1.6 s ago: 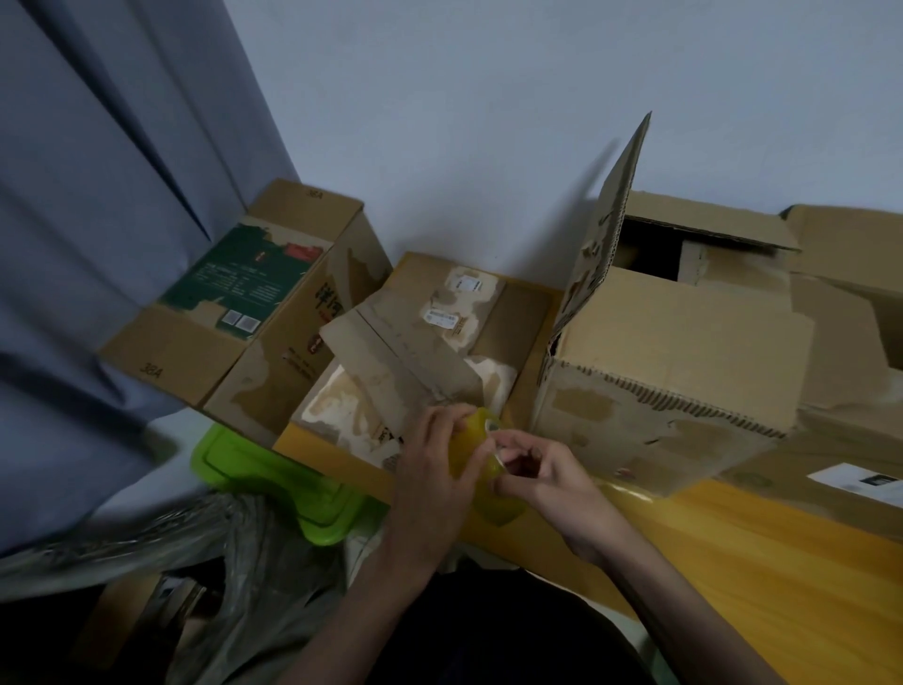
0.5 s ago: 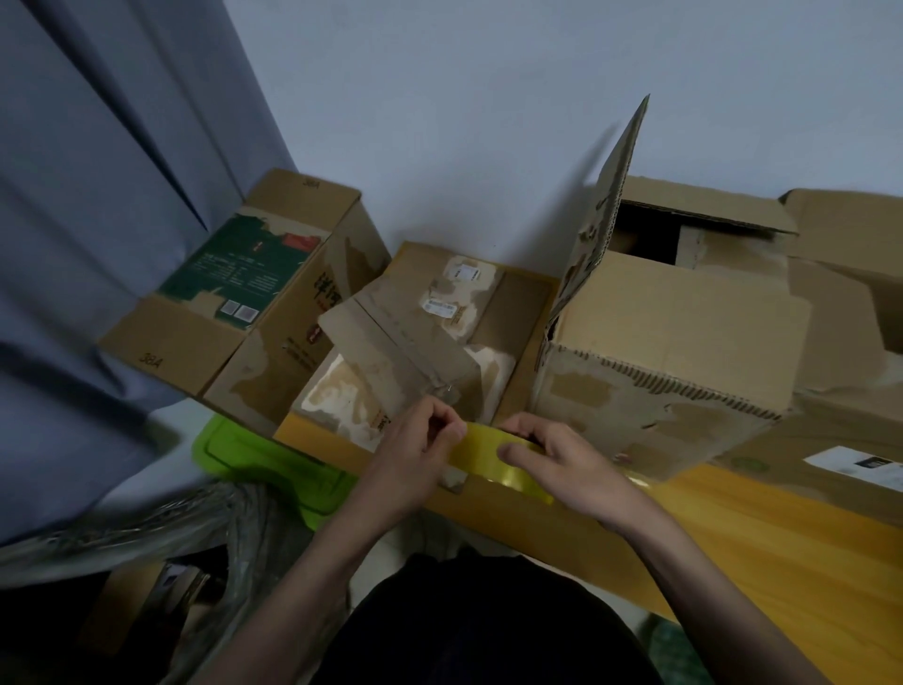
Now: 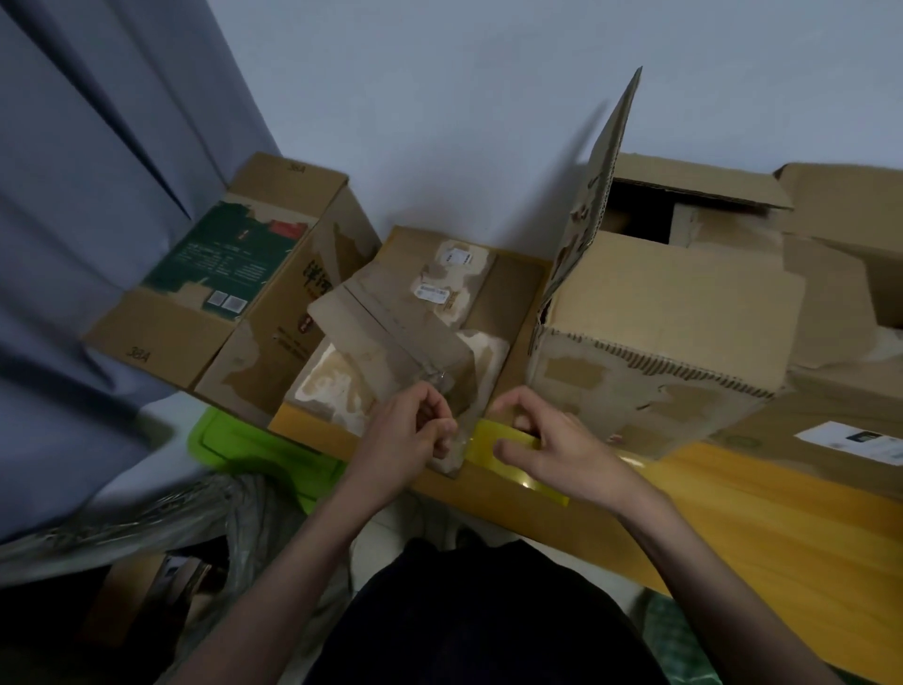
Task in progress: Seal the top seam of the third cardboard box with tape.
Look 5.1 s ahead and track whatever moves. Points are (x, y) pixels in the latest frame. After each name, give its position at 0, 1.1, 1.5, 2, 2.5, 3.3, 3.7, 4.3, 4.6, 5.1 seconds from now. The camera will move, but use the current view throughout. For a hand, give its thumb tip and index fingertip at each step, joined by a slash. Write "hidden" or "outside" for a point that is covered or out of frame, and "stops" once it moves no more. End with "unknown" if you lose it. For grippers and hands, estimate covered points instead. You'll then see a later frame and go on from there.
yellow packing tape roll: (514, 459) (510, 442) (521, 443) (528, 445) (528, 445) (528, 445) (528, 445) (521, 453) (519, 449) (504, 419)
left hand: (449, 420)/(447, 422) (437, 379)/(437, 375) (444, 379)/(428, 371) (445, 401)/(427, 373) (421, 377)/(419, 339) (363, 285)/(355, 272) (342, 311)/(321, 310) (423, 379)/(423, 342) (435, 381)/(445, 364) (473, 380)/(478, 373)
right hand: (491, 440)/(489, 414) (510, 464)/(510, 422) (524, 478)/(505, 461) (476, 401)/(473, 395) (455, 402)/(443, 377) (429, 375)/(453, 384) (453, 345)/(461, 336) (540, 492)/(530, 474) (519, 486)/(520, 461) (503, 447)/(512, 429)

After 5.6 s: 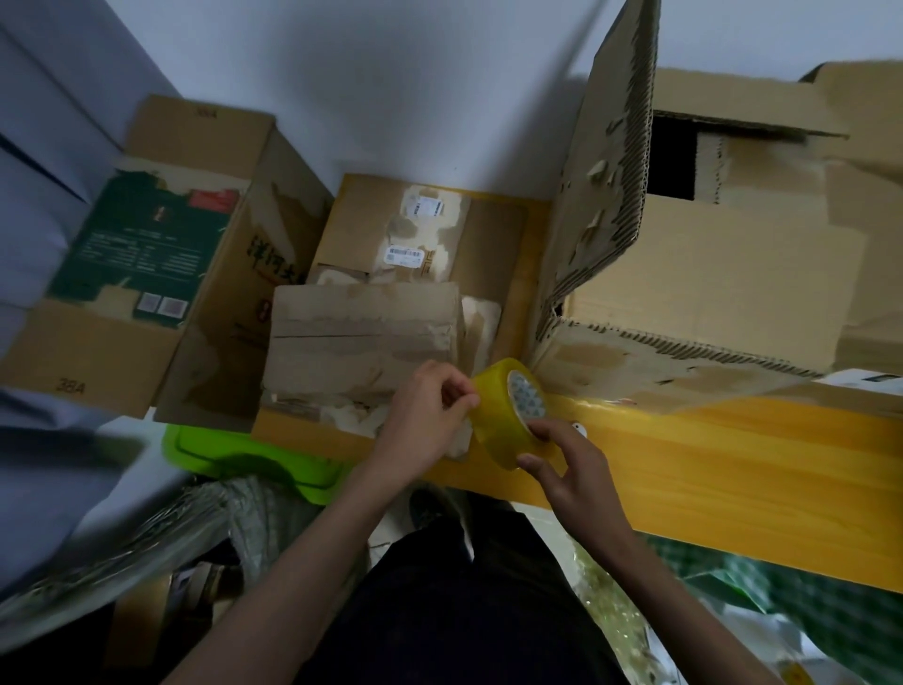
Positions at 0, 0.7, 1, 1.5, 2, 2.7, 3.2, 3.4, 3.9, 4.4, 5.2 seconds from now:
yellow packing tape roll: (511, 412) (491, 424) (483, 433) (459, 418) (460, 415) (462, 414) (466, 443) (458, 449) (457, 447) (460, 442) (464, 457)
left hand: (476, 390)/(472, 392) (471, 335)/(458, 330) (447, 276)/(438, 271) (444, 283)/(436, 272) (454, 287)/(445, 275) (446, 310)/(456, 284) (445, 310)/(456, 281) (451, 319)/(457, 283) (459, 343)/(456, 285) (466, 375)/(462, 323) (467, 374)/(464, 320)
right hand: (518, 454)/(518, 425) (508, 400)/(501, 428) (479, 417)/(483, 423) (448, 397)/(450, 401) (445, 385)/(451, 390) (449, 383)/(451, 389) (460, 398)/(455, 428) (449, 400)/(447, 444) (451, 421)/(444, 432) (457, 429)/(449, 432) (463, 417)/(452, 436)

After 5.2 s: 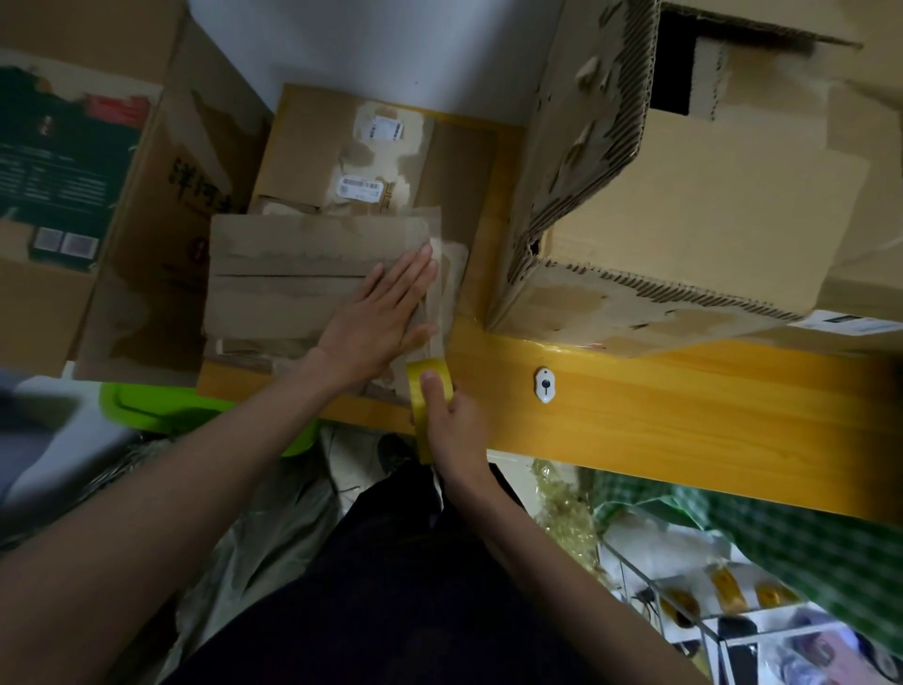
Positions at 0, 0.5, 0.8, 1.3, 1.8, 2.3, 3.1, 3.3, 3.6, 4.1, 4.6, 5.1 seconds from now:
small white oval cutter: (545, 384) (544, 381) (544, 379) (467, 345) (435, 327) (431, 329) (432, 361) (429, 362) (422, 363) (420, 362) (488, 372) (528, 383)
left hand: (432, 321)/(428, 260) (440, 317)/(433, 260) (427, 294)/(433, 259) (391, 287)/(421, 255) (393, 340)/(383, 350) (422, 394)/(428, 401) (416, 397)/(424, 407) (415, 398)/(423, 408) (416, 397)/(424, 408) (414, 399)/(421, 408) stops
right hand: (428, 367)/(417, 388) (528, 360)/(519, 368) (550, 387)/(552, 368) (466, 338)/(467, 337) (431, 321)/(434, 323) (429, 324)/(437, 324) (426, 368)/(426, 360) (423, 371)/(421, 363) (419, 371)/(417, 363) (417, 369)/(414, 363) (485, 375)/(482, 377) (531, 391)/(521, 392)

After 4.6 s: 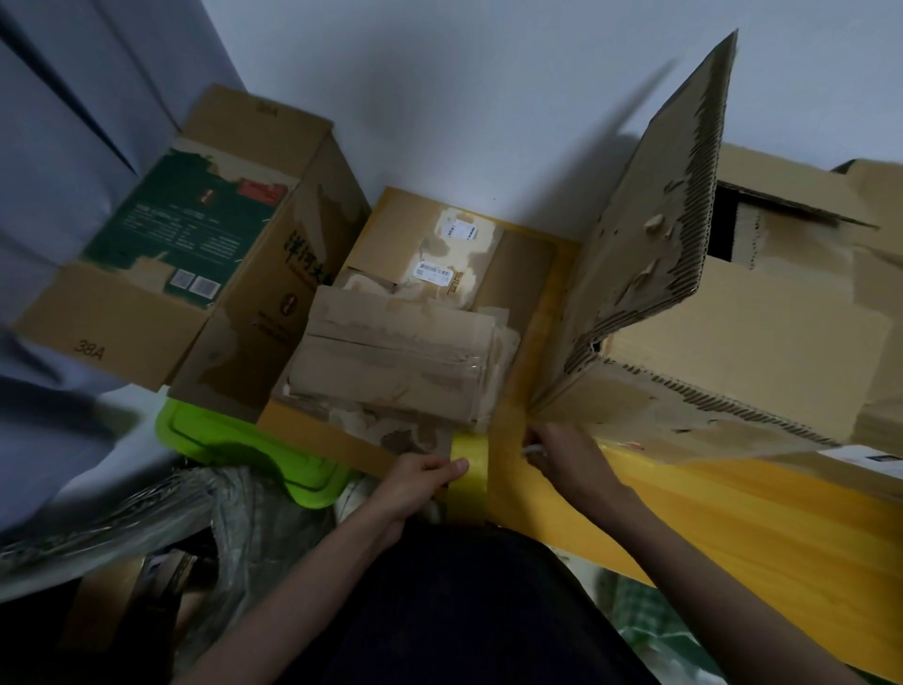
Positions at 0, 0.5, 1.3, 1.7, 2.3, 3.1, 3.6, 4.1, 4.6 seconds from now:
yellow packing tape roll: (467, 477) (469, 478) (467, 476) (467, 477) (471, 483) (532, 496) (531, 482) (490, 439) (460, 450)
small closed cardboard box: (391, 352) (391, 352) (391, 352) (391, 352) (391, 352) (391, 352) (391, 352) (408, 357) (418, 347)
small white oval cutter: (533, 451) (564, 471) (577, 478) stops
left hand: (465, 459)/(467, 472) (466, 457)/(465, 470) (468, 470)/(460, 486) (474, 457)/(458, 443) (473, 440)/(465, 432) (521, 452)/(522, 459) (501, 406)/(506, 417) (402, 350)/(378, 304) (390, 412)/(359, 350)
right hand: (529, 454)/(527, 455) (567, 480)/(557, 479) (476, 447)/(475, 441) (480, 440)/(474, 440) (489, 445)/(486, 447) (529, 462)/(532, 440) (522, 431)/(524, 421) (479, 374)/(477, 389) (454, 381)/(452, 392)

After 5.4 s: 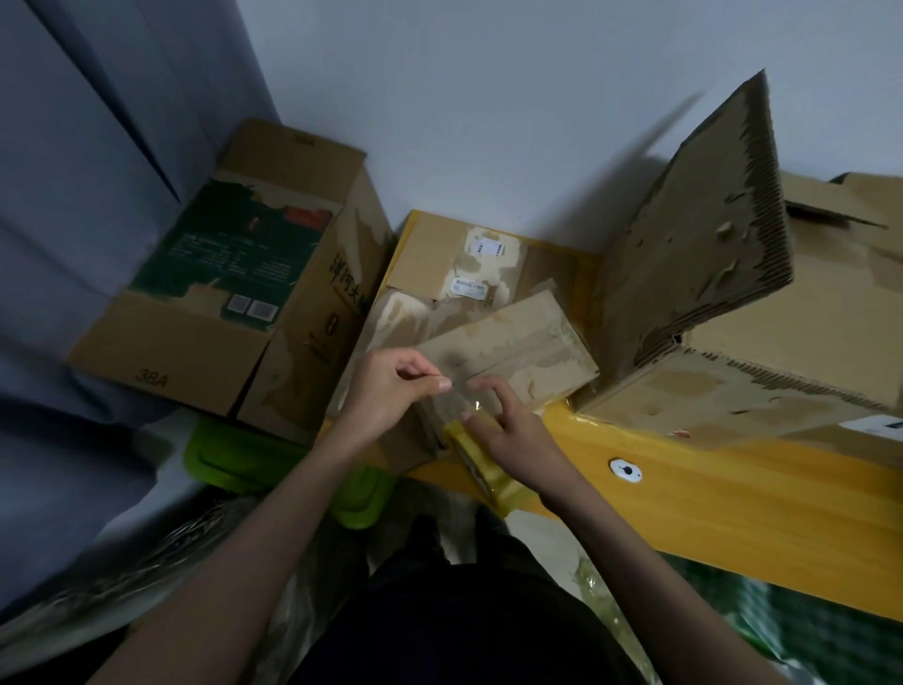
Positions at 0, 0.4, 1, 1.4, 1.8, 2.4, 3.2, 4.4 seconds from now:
yellow packing tape roll: (488, 460) (456, 472) (453, 447) (465, 456) (480, 474) (467, 481) (463, 469) (461, 466)
left hand: (448, 385)/(441, 382) (407, 362)/(412, 378) (433, 401)/(434, 396) (427, 383)/(431, 390) (394, 325)/(396, 327) (409, 350)/(400, 345) (408, 346)/(400, 342) (429, 391)/(405, 366)
right hand: (462, 407)/(463, 386) (456, 432)/(449, 413) (444, 426)/(446, 393) (451, 419)/(466, 398) (466, 438)/(486, 434) (442, 441)/(463, 456) (444, 423)/(449, 455) (447, 440)/(445, 466)

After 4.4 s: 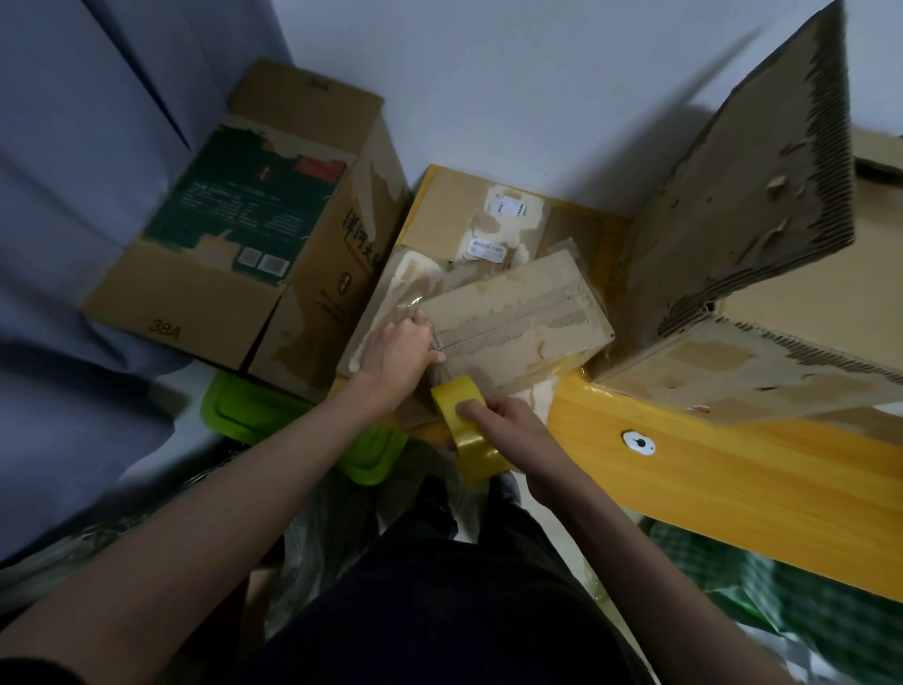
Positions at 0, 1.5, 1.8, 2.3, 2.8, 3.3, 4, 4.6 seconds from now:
yellow packing tape roll: (471, 429) (501, 397) (493, 405) (493, 405) (493, 405) (499, 406) (507, 423) (515, 422)
small closed cardboard box: (514, 323) (525, 285) (527, 286) (529, 285) (531, 286) stops
small white oval cutter: (639, 442) (639, 442) (639, 442) (628, 440) (519, 328) (507, 354) (505, 365) (503, 370)
left hand: (442, 353)/(418, 327) (476, 331)/(441, 280) (472, 331)/(439, 281) (470, 332)/(438, 285) (467, 328)/(446, 286) (502, 402)/(501, 402) (496, 414)/(510, 427) (496, 409)/(510, 427)
right hand: (457, 402)/(454, 428) (504, 364)/(506, 355) (581, 427)/(572, 421) (631, 449)/(638, 437) (513, 334)/(506, 324) (504, 361)/(498, 355) (500, 372)/(498, 372) (492, 379)/(489, 375)

